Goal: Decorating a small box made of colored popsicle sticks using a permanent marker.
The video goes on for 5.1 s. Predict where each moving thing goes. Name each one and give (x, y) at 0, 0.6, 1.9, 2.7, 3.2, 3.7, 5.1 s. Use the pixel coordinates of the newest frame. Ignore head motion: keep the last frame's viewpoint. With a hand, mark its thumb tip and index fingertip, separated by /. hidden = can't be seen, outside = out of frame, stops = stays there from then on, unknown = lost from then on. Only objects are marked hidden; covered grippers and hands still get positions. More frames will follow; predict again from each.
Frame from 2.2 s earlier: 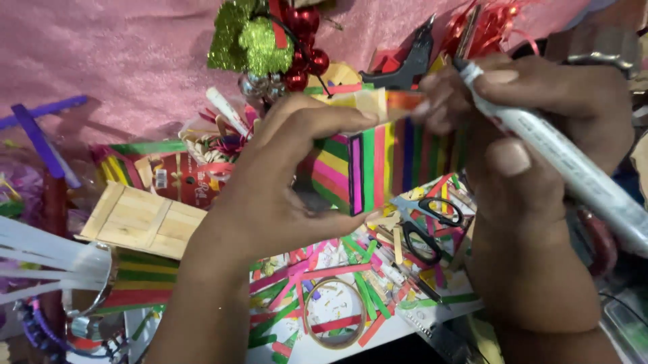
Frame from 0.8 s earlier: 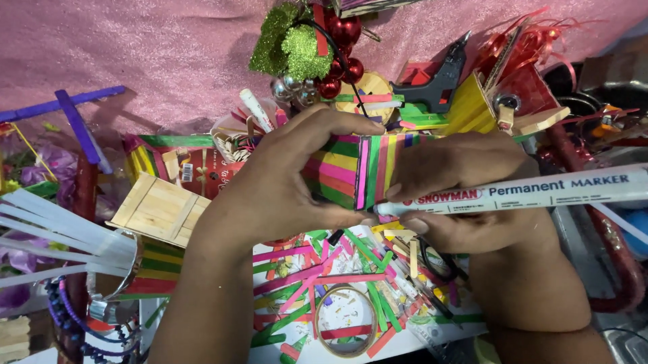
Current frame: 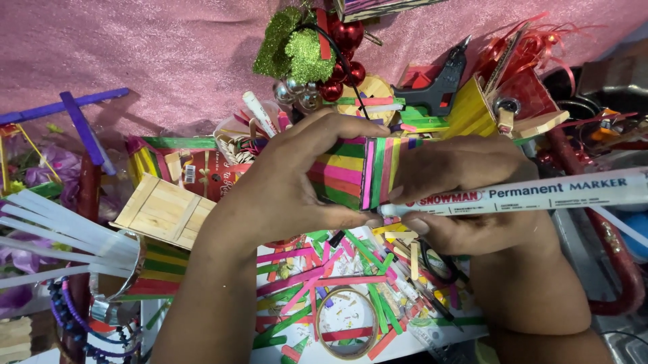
striped popsicle-stick box: (381, 170) (381, 171) (380, 171) (382, 172) (383, 173) (383, 171) (392, 156)
white Snowman permanent marker: (518, 196) (518, 199) (517, 198) (517, 198) (520, 191) (523, 197) (541, 207)
left hand: (371, 220)/(384, 137) (372, 220)/(384, 138) (374, 221)/(381, 137) (374, 224)/(386, 140) (378, 223)/(386, 143) (375, 224)/(382, 137) (376, 207)/(387, 127)
right hand: (398, 214)/(396, 199) (400, 217)/(396, 202) (399, 212)/(398, 203) (404, 222)/(396, 202) (403, 210)/(400, 195) (407, 213)/(403, 199) (411, 205)/(416, 194)

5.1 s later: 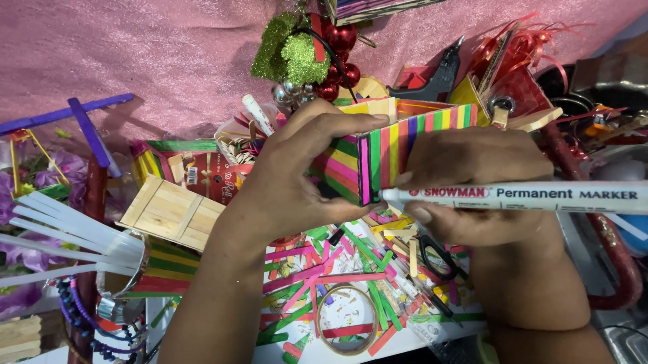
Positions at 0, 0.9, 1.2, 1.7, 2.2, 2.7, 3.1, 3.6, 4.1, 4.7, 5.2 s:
white Snowman permanent marker: (524, 196) (529, 185) (530, 184) (532, 177) (536, 172) (537, 165) (539, 162) (541, 161) (541, 159) (547, 158) (551, 158)
right hand: (402, 198)/(407, 187) (415, 189)/(416, 165) (414, 189)/(417, 168) (415, 184)/(422, 160) (417, 175)/(427, 157) (419, 167)/(425, 145) (421, 164)/(428, 141) (421, 157)/(431, 136) (423, 155)/(431, 135) (427, 152)/(438, 133) (429, 148)/(441, 132)

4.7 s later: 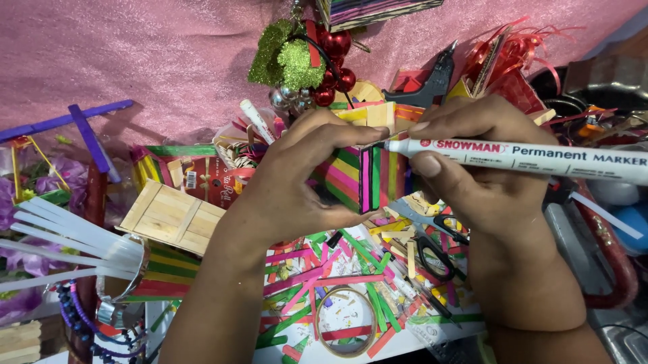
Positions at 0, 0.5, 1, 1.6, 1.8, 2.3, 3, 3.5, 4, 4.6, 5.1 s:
right hand: (419, 154)/(430, 135) (422, 150)/(432, 134) (420, 150)/(433, 137) (423, 151)/(433, 136) (421, 150)/(431, 139) (420, 155)/(428, 145) (417, 157)/(425, 145) (414, 163)/(420, 150) (413, 168)/(419, 155) stops

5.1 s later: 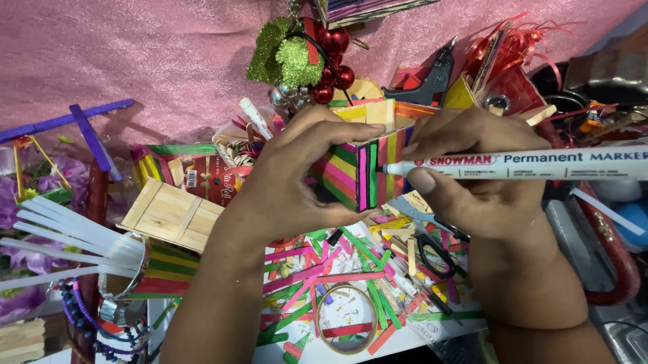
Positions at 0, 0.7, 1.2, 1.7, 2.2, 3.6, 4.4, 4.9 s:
white Snowman permanent marker: (532, 165) (529, 169) (524, 172) (523, 174) (518, 178) (513, 177) (510, 184) (507, 189)
right hand: (412, 168)/(415, 154) (410, 172)/(414, 157) (408, 179)/(412, 165) (407, 181)/(410, 168) (407, 183)/(409, 171) (400, 182)/(409, 171) (395, 191)/(412, 186) (393, 195)/(409, 192)

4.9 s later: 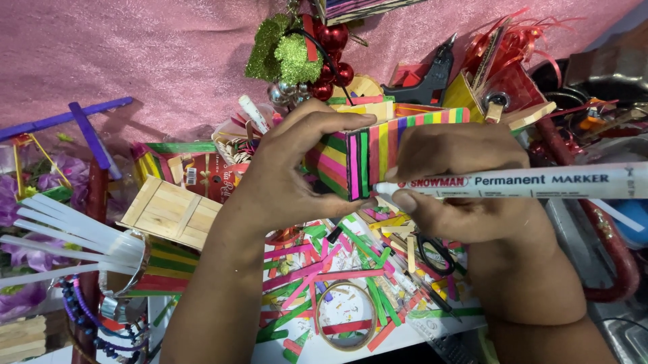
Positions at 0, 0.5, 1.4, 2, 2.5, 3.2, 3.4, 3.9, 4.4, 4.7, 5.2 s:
white Snowman permanent marker: (504, 184) (505, 187) (504, 189) (516, 162) (522, 152) (517, 157) (544, 147) (529, 151) (531, 153) (529, 154) (535, 151)
left hand: (367, 202)/(367, 122) (366, 201)/(368, 121) (365, 201)/(369, 123) (369, 204)/(372, 123) (371, 205)/(375, 127) (367, 201)/(373, 128) (368, 204)/(374, 127) (369, 208)/(370, 134) stops
right hand: (391, 191)/(407, 188) (392, 190)/(407, 194) (389, 194)/(406, 196) (403, 162)/(410, 149) (410, 144)/(419, 131) (407, 151)/(418, 129) (429, 142)/(436, 127) (418, 142)/(433, 128) (419, 143)/(429, 127) (418, 144)/(430, 129) (423, 140)/(438, 133)

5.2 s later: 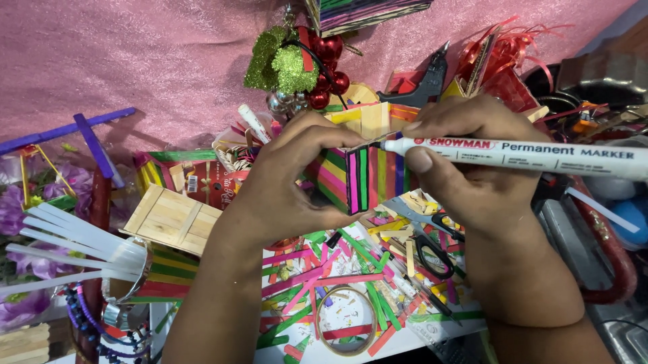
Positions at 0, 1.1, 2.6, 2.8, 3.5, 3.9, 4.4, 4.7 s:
white Snowman permanent marker: (520, 155) (527, 154) (523, 167) (519, 170) (519, 173) (519, 172) (518, 175) (515, 181)
right hand: (414, 146)/(429, 139) (417, 144)/(428, 135) (410, 160)/(418, 150) (409, 162)/(417, 153) (406, 166)/(416, 157) (404, 169)/(413, 161) (404, 172)/(413, 163) (402, 179)/(414, 170)

